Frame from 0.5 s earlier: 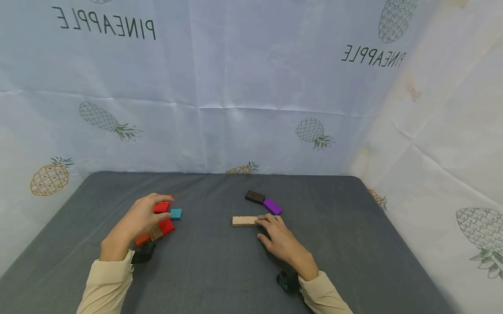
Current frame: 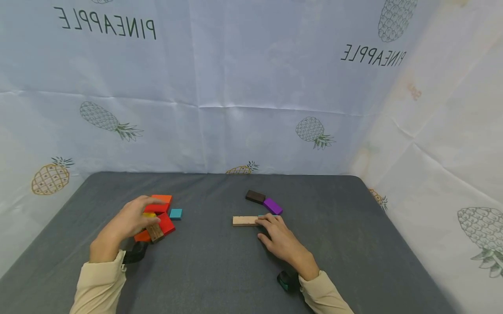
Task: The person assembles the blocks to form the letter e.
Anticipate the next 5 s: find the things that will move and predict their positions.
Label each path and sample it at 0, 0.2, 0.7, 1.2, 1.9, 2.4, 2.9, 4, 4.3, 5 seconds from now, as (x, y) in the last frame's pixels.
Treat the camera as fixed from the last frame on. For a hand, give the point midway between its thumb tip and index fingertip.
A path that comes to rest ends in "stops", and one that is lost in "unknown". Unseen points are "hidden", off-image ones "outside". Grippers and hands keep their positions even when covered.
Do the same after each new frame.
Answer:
yellow rectangular block: (147, 216) (147, 216) (144, 216) (145, 216) (153, 211) (167, 207) (183, 206) (214, 199) (220, 196) (230, 193)
left hand: (158, 215) (152, 217) (147, 220) (145, 220) (156, 215) (172, 211) (187, 209) (218, 201) (224, 198) (233, 195)

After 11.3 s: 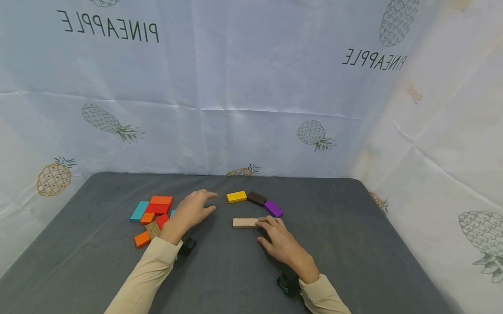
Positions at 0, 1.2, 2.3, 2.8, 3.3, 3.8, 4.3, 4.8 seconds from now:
red rectangular block: (163, 221) hidden (167, 225) (171, 225) (171, 227) (173, 228) (175, 229) (183, 230)
left hand: (216, 205) (186, 223) (170, 233) (175, 233) (171, 233) (171, 234) (174, 235) (183, 237)
right hand: (256, 234) (256, 234) (256, 234) (255, 234) (254, 233) (263, 223) (267, 216) (268, 218)

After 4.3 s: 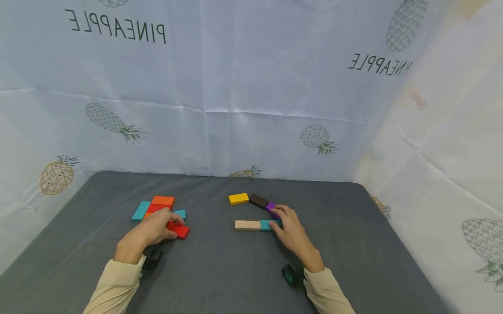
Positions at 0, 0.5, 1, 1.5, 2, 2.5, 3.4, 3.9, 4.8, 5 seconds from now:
red rectangular block: (178, 230) (186, 232) (197, 225) (209, 217) (216, 210) (219, 207) (222, 206) stops
left hand: (177, 236) (185, 238) (195, 230) (208, 220) (215, 213) (218, 210) (222, 208) stops

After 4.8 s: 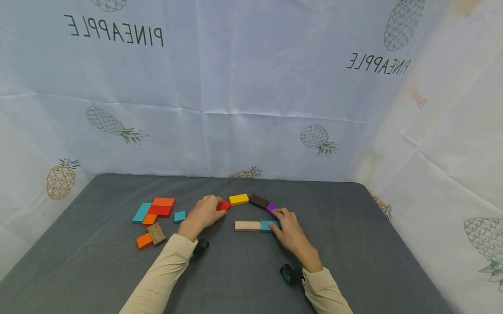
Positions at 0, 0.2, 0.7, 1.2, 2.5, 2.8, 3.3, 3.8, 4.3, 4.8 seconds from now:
brown wood-grain block: (156, 234) (156, 234) (156, 234) (156, 234) (156, 234) (156, 234) (158, 234) (159, 233) (163, 235) (169, 234)
left hand: (223, 209) (221, 209) (212, 211) (200, 216) (168, 227) (163, 233) (161, 236) (164, 236) (164, 240) (168, 239)

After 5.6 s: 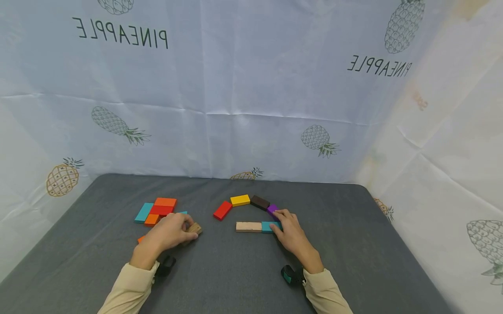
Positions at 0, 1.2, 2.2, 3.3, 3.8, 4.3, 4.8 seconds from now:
brown wood-grain block: (193, 229) (202, 233) (213, 231) stops
left hand: (193, 237) (202, 237) (213, 234) (216, 231) (216, 235) stops

